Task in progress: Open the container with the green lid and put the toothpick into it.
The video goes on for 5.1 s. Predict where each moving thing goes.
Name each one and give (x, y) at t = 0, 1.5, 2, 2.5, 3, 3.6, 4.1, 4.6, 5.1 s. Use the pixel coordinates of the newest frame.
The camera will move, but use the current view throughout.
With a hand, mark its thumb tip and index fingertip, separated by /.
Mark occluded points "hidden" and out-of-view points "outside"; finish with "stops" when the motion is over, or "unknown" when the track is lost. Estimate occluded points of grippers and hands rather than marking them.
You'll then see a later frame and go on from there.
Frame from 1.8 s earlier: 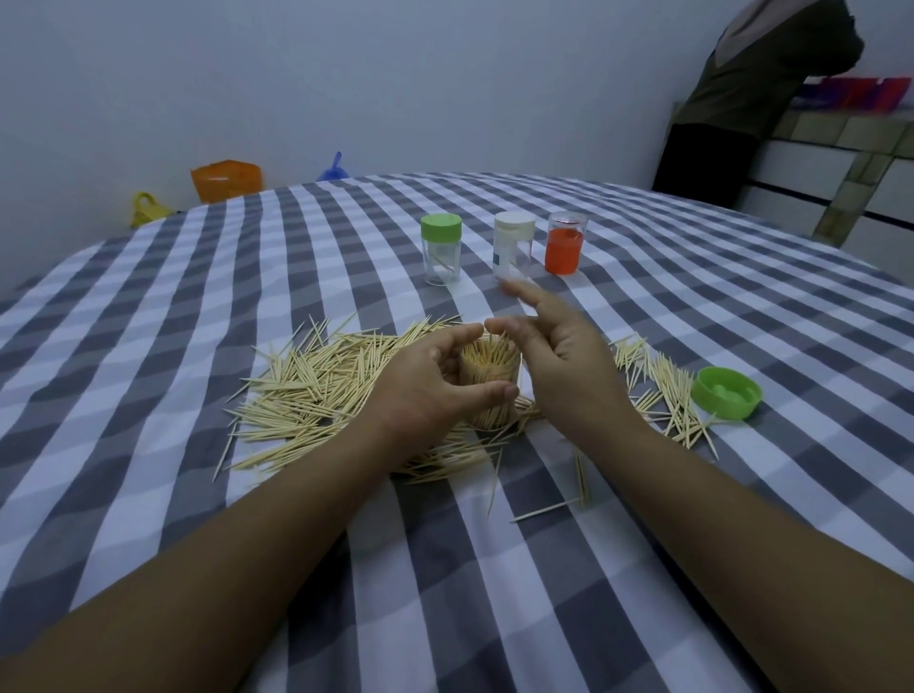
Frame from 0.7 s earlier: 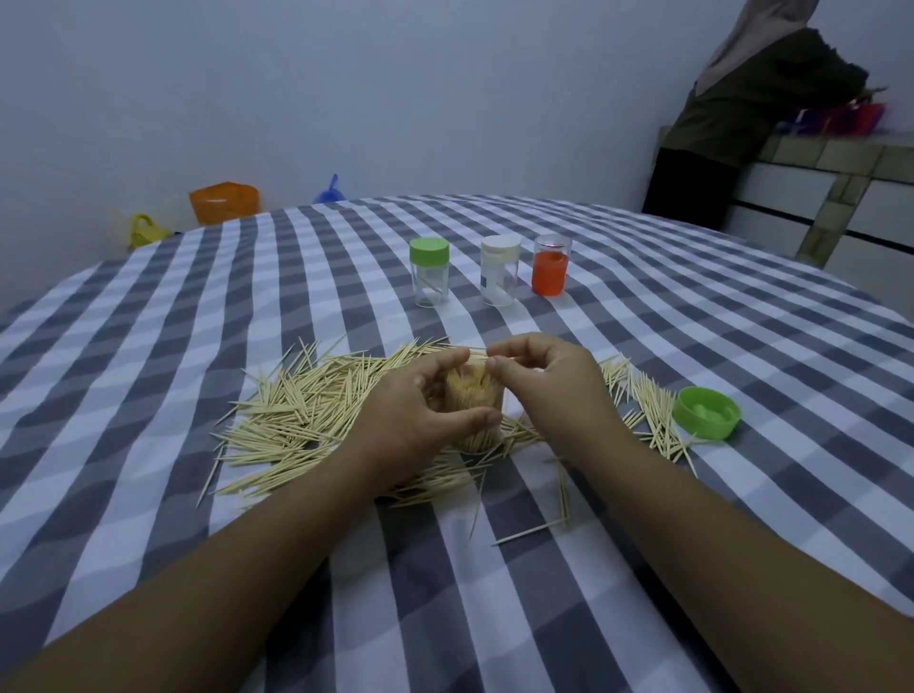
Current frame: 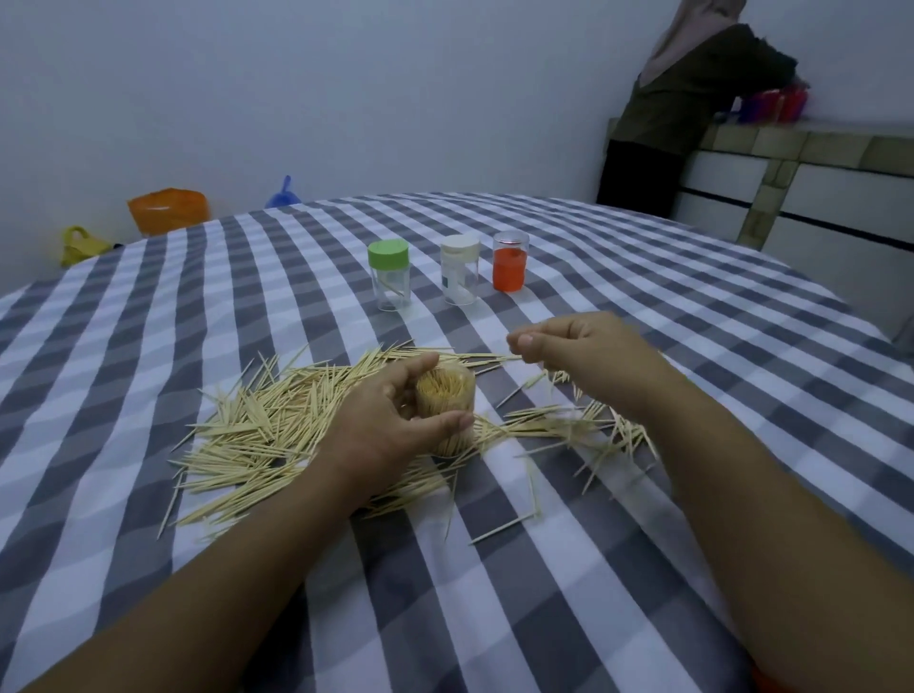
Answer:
clear plastic toothpick jar: (446, 404) (419, 394) (422, 406) (421, 408) (424, 408) (427, 400) stops
left hand: (469, 416)/(440, 347) (453, 406)/(436, 356) (452, 416)/(415, 338) (450, 411)/(416, 335) (453, 415)/(416, 340) (447, 412)/(418, 335) (444, 414)/(419, 335) (454, 413)/(425, 336) (454, 420)/(425, 342)
right hand: (515, 337)/(504, 337) (421, 385)/(442, 354) (403, 392)/(427, 354) (403, 382)/(426, 332) (414, 372)/(423, 324) (412, 378)/(431, 326) (417, 383)/(426, 333) (420, 365)/(438, 329) (418, 379)/(429, 336)

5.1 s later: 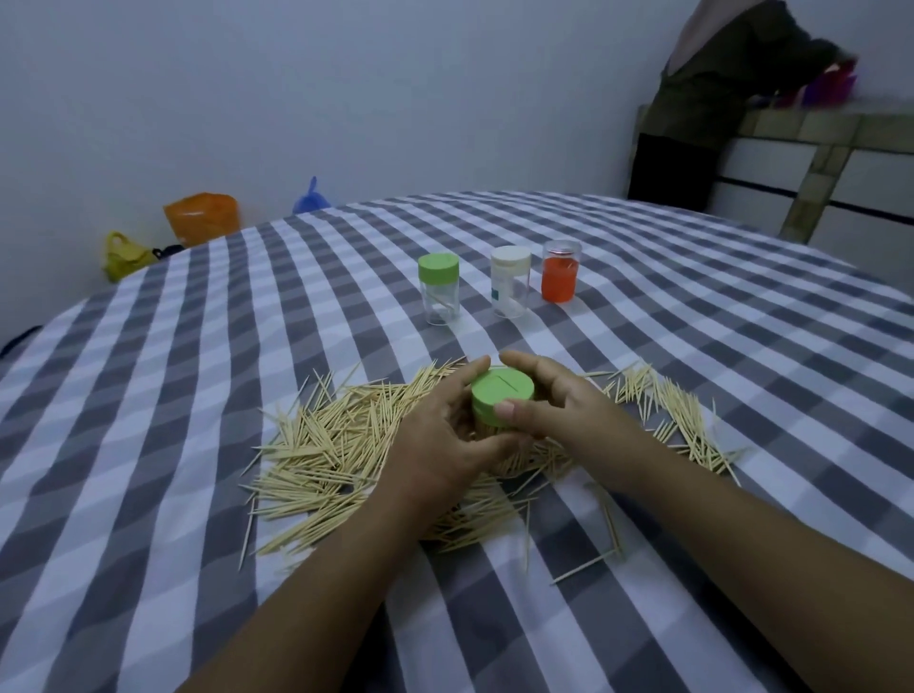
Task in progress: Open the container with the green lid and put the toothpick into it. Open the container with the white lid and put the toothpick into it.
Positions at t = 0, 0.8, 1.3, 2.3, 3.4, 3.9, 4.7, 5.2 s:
clear plastic toothpick jar: (498, 436) (448, 366) (395, 309) stops
green jar lid: (503, 391) (444, 327) (386, 276) stops
clear plastic toothpick jar: (440, 300) (440, 300) (442, 300) (500, 435) (497, 444) (497, 451) (502, 452) (502, 445)
green jar lid: (438, 267) (438, 267) (439, 266) (506, 393) (504, 404) (503, 413) (510, 411) (595, 378)
left hand: (521, 447)/(485, 364) (473, 369)/(439, 307) (413, 297)/(375, 259) (518, 444)/(490, 376) (539, 465)/(492, 371) (527, 469)/(493, 380) (520, 476)/(491, 379) (539, 479)/(497, 389)
right hand: (487, 408)/(491, 359) (453, 343)/(447, 316) (417, 287)/(461, 247) (474, 416)/(494, 372) (469, 439)/(498, 374) (489, 430)/(486, 361) (489, 426)/(486, 366) (575, 392)/(561, 337)

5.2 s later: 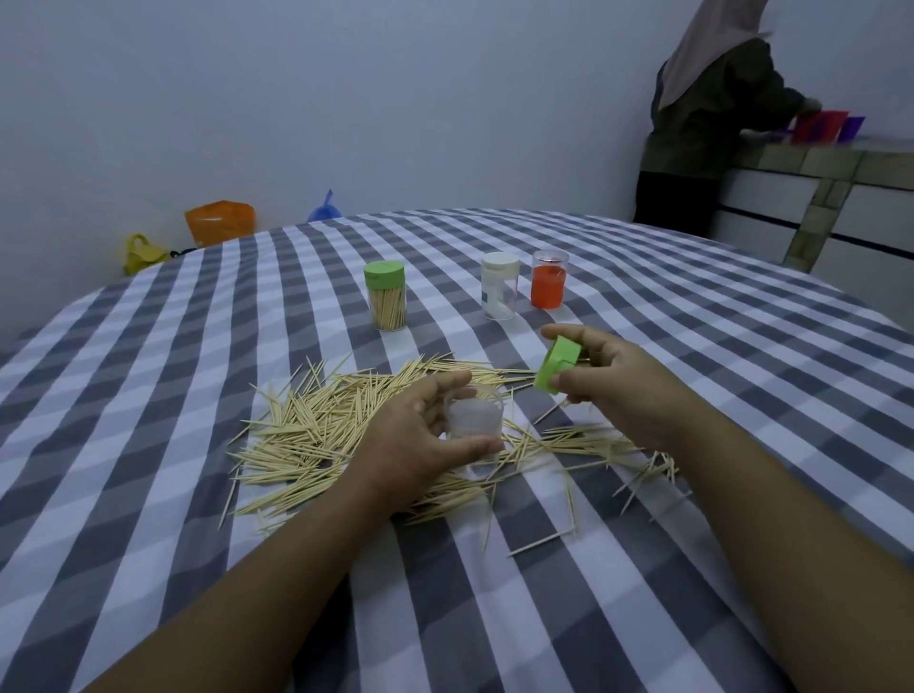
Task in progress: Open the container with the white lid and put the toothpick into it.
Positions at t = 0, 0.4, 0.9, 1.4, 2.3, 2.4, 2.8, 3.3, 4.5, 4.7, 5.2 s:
green jar lid: (558, 364) (543, 391) (538, 399) stops
small bunch of toothpicks: hidden hidden hidden hidden hidden hidden (580, 372) (510, 352) hidden hidden hidden
right hand: (546, 383)/(536, 331) (522, 403)/(554, 360) (634, 368)/(582, 351) (649, 379)/(602, 378) (631, 414)/(610, 420) (620, 409)/(604, 413) (579, 378)/(573, 392) (507, 346)/(490, 348) (509, 379)/(492, 379) (618, 389)/(577, 378) (657, 430)/(620, 401)

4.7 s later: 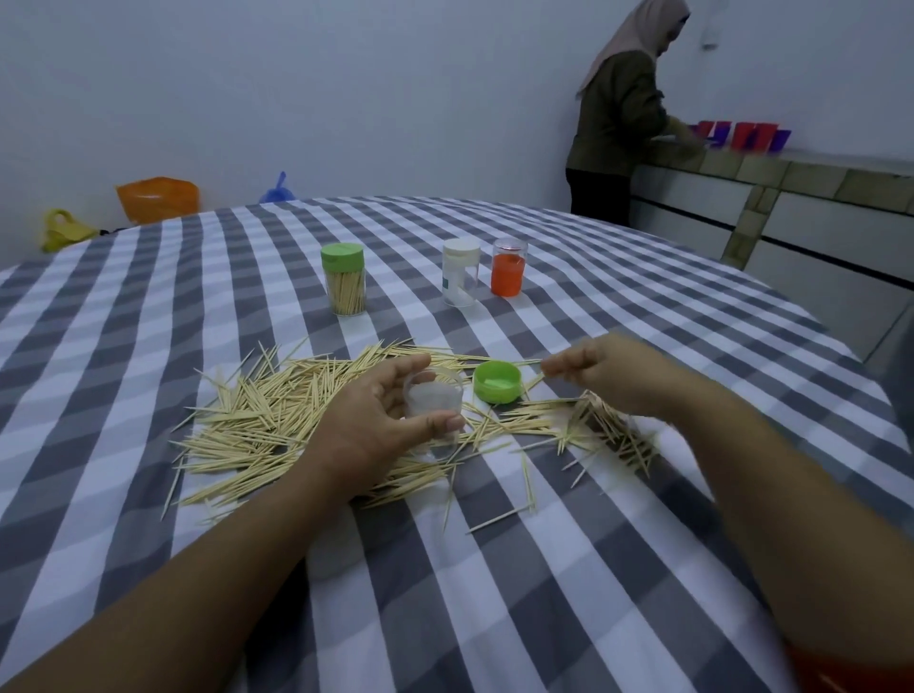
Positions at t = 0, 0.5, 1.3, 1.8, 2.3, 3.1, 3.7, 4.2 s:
small bunch of toothpicks: hidden hidden (557, 392) (500, 332) (457, 356) hidden hidden hidden
right hand: (574, 373)/(535, 362) (609, 411)/(576, 385) (572, 381)/(561, 389) (496, 322)/(482, 329) (449, 346)/(435, 355) (610, 378)/(569, 373) (648, 456)/(608, 404) (617, 433)/(593, 415)

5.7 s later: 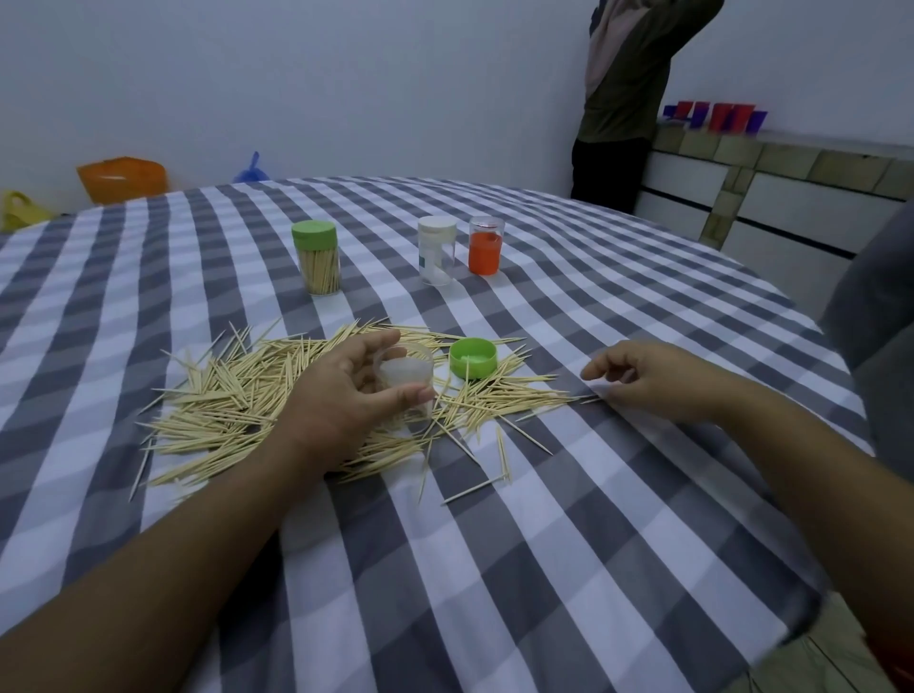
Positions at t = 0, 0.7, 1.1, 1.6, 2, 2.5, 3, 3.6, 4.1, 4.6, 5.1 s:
small bunch of toothpicks: hidden hidden (511, 390) (503, 363) (460, 296) (427, 308) (396, 360) hidden hidden hidden hidden
right hand: (591, 388)/(577, 382) (533, 395)/(512, 373) (513, 394)/(498, 374) (521, 355)/(514, 368) (450, 289)/(437, 300) (420, 296)/(397, 298) (412, 331)/(394, 331) (493, 356)/(468, 362) (531, 405)/(498, 377) (552, 370)/(522, 372) (511, 406)/(492, 369)

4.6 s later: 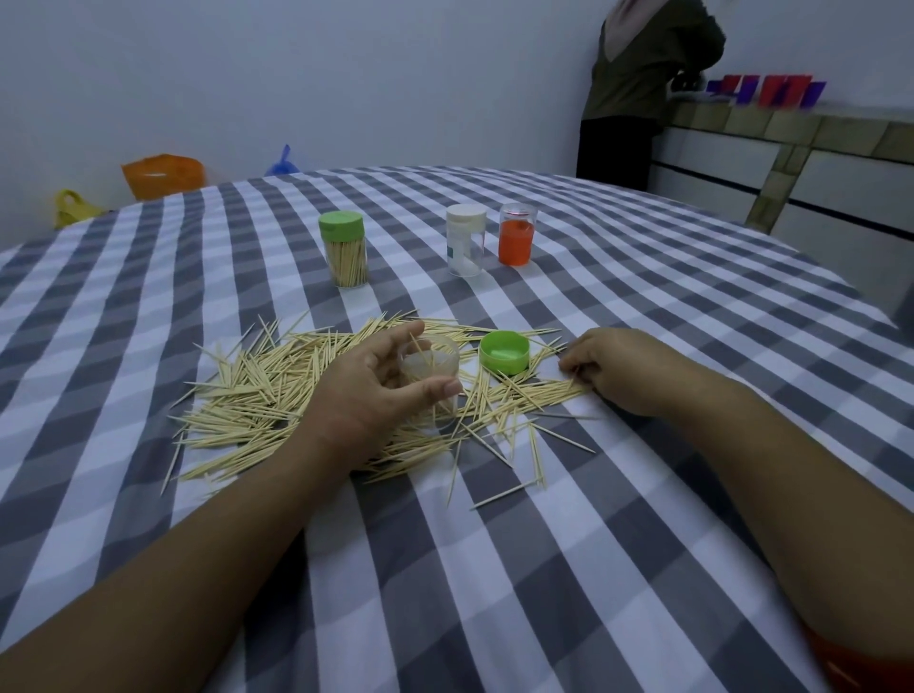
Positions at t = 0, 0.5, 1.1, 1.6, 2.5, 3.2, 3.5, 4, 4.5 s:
small bunch of toothpicks: (554, 390) (541, 391) (516, 370) (511, 290) (438, 364) stops
right hand: (589, 367)/(555, 369) (544, 405)/(524, 365) (544, 366)/(543, 378) (504, 279)/(488, 284) (472, 291)/(441, 299) (504, 431)/(452, 372) (479, 410)/(460, 382) (491, 415)/(441, 384) (509, 406)/(478, 356)

